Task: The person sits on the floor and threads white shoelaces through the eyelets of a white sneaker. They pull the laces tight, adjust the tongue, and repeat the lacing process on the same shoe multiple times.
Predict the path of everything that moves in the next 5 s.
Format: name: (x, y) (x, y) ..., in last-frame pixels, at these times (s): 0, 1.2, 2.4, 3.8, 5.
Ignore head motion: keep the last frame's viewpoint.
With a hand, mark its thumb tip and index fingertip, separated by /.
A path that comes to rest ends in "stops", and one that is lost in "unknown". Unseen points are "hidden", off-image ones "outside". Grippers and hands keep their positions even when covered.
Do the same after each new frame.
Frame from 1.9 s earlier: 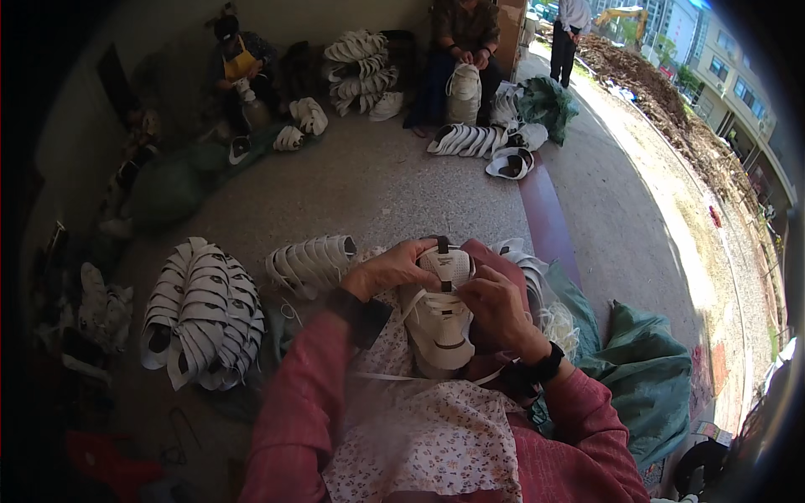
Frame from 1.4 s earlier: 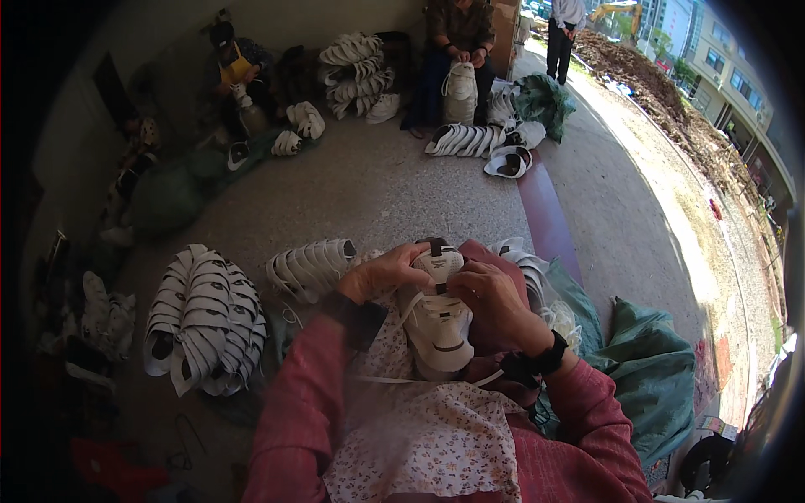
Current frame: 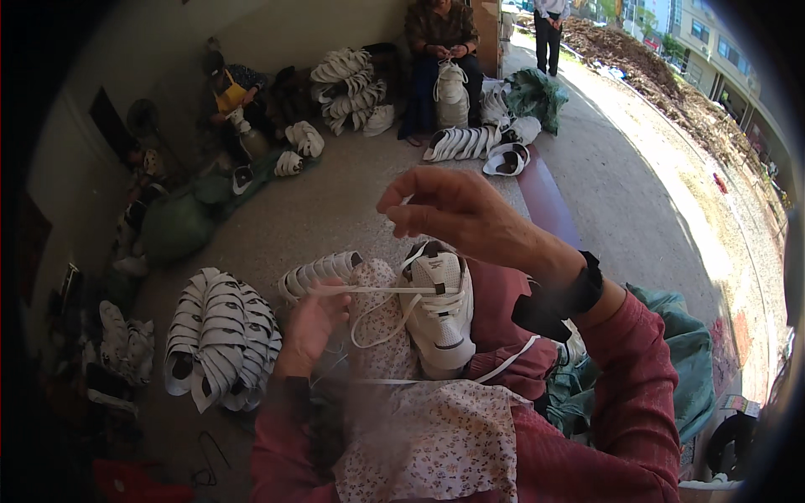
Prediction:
white shoelace: (421, 292) (412, 297) (439, 301) (440, 302) (440, 292)
left hand: (312, 282)/(336, 287) (148, 367)/(176, 381) (432, 294)/(425, 293) (431, 295)/(430, 287) (422, 272)/(426, 251)
right hand: (399, 212)/(388, 212) (434, 261)/(435, 265) (437, 265)/(435, 267) (436, 265)/(431, 267) (526, 243)/(520, 245)

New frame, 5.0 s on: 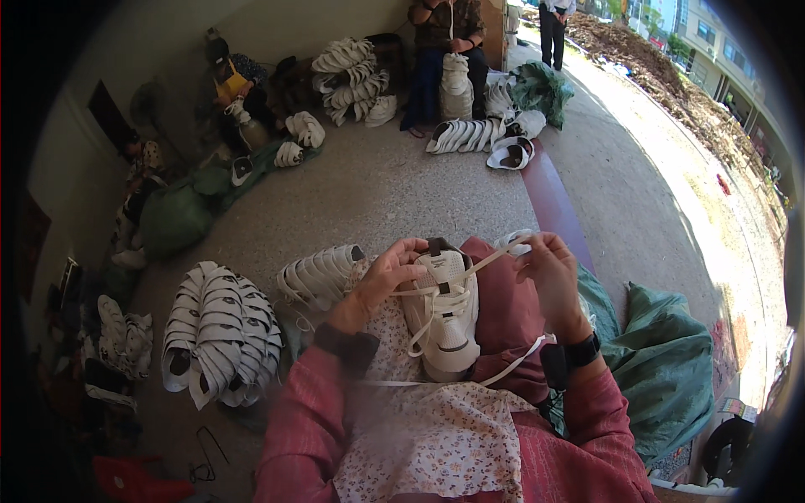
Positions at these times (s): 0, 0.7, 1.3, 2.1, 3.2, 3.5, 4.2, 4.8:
white shoelace: (445, 290) (447, 290) (452, 288) (453, 305) (448, 290) (465, 287) stops
left hand: (426, 270)/(430, 248) (405, 296)/(396, 300) (426, 298)/(427, 290) (440, 283)/(431, 283) (374, 291)/(368, 285) (461, 278)/(460, 271) stops
right hand: (535, 242)/(529, 243) (606, 260)/(600, 251) (543, 275)/(540, 258) (468, 314)/(474, 326) (624, 274)/(620, 271) (550, 252)/(542, 251) (477, 281)/(476, 284) (474, 283)/(467, 262)

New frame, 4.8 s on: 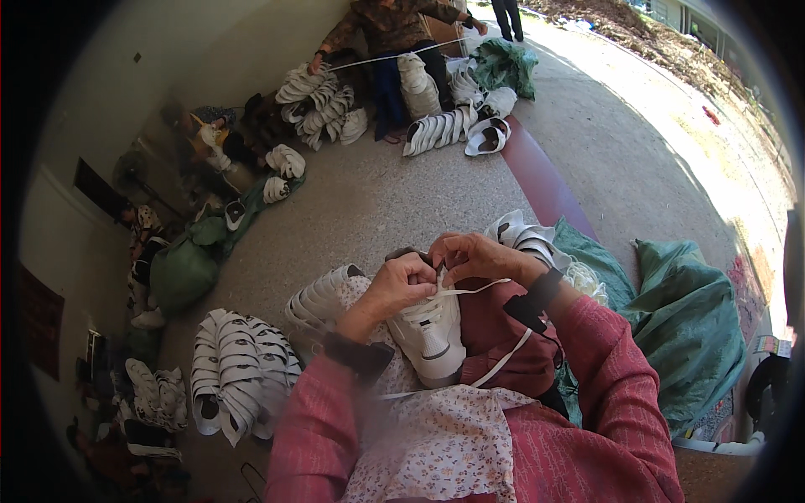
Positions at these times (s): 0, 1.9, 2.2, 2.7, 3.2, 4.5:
white shoelace: (438, 296) (420, 298) (411, 300) (407, 299) (423, 296) (419, 304)
left hand: (434, 288)/(433, 283) (406, 265)/(402, 269) (362, 291)/(371, 295) (293, 331)/(298, 325) (259, 346)/(267, 335) (388, 308)/(388, 307)
right hand: (447, 287)/(436, 267) (465, 284)/(470, 277) (436, 272)/(439, 268) (472, 293)/(474, 297) (561, 262)/(566, 271) (442, 315)/(447, 306)

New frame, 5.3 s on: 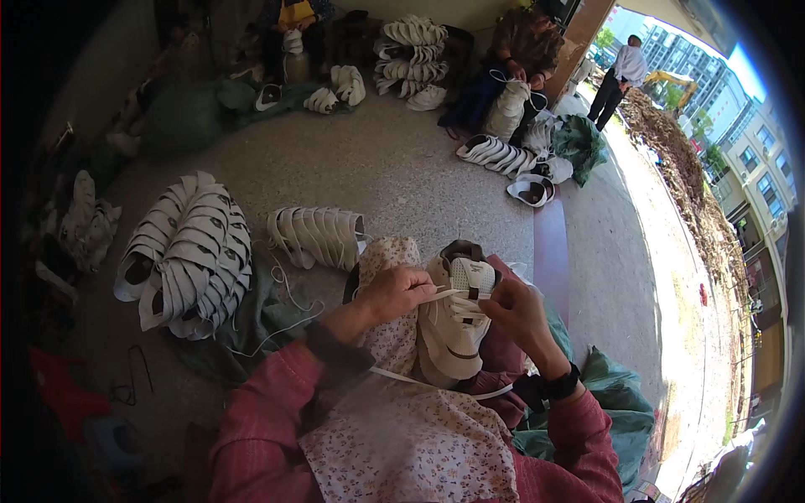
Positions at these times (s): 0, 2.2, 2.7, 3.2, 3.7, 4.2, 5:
white sneaker: (454, 314) (464, 313) (472, 317) (459, 313) stops
white shoelace: (462, 298) (480, 291) (511, 295) (519, 290) (472, 284) (469, 290) (478, 300)
left hand: (433, 290)/(425, 293) (457, 289)/(458, 285) (512, 268)/(513, 259) (477, 229)/(461, 247) (301, 247)/(316, 249) (380, 253)/(377, 231) (479, 286)/(482, 282)
right hand: (484, 303)/(492, 302) (619, 259)/(617, 260) (637, 298)/(626, 290) (647, 290)/(635, 278) (600, 255)/(591, 252) (500, 297)/(495, 301) (502, 290)/(503, 302)

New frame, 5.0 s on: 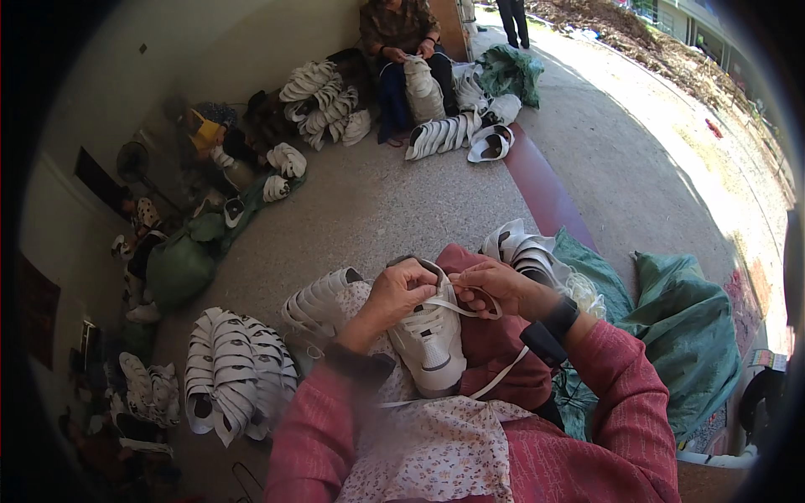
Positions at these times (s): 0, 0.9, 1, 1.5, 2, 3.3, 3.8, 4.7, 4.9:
white shoelace: (438, 303) (416, 297) (416, 296) (418, 300) (418, 299) (425, 296) (430, 301) (427, 299) (416, 301)
left hand: (433, 289)/(435, 284) (376, 281)/(376, 282) (355, 284)/(352, 284) (354, 310)/(346, 304) (394, 342)/(387, 331) (416, 265)/(411, 266) (429, 279)/(437, 273) (433, 264)/(425, 264) (352, 275)/(351, 286)
right hand: (455, 281)/(462, 292) (474, 249)/(448, 273) (467, 266)/(450, 280) (458, 295)/(451, 274) (460, 272)/(459, 263) (447, 285)/(453, 278) (461, 276)/(466, 266) (460, 281)/(453, 269) (460, 287)/(458, 280)

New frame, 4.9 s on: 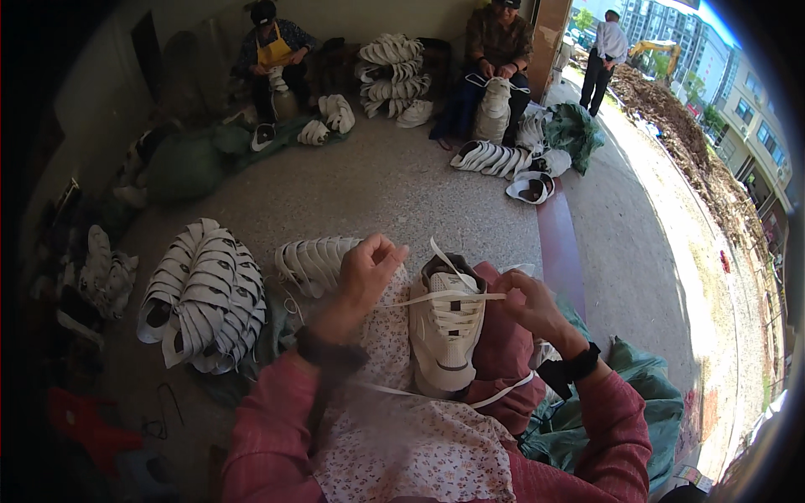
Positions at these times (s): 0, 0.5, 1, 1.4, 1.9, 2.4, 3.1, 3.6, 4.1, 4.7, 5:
white shoelace: (454, 301) (455, 298) (426, 297) (432, 303) (443, 306) (450, 308) (450, 308) (457, 300) (458, 295) stops
left hand: (406, 250)/(397, 260) (364, 274)/(382, 273) (295, 236)/(318, 240) (285, 245)/(295, 248) (380, 269)/(389, 280) (419, 294)/(412, 301) (421, 292)/(415, 298) (425, 311)/(414, 305) (422, 293)/(417, 297) (440, 273)/(436, 262) (422, 273)/(417, 262)
right hand: (501, 304)/(500, 297) (501, 271)/(505, 273) (454, 283)/(451, 280) (445, 293)/(438, 285) (444, 290)/(435, 283) (444, 293)/(436, 285) (438, 291)/(437, 286) (489, 254)/(494, 255) (491, 265)/(493, 262) (519, 255)/(522, 254) (542, 257)/(546, 256)

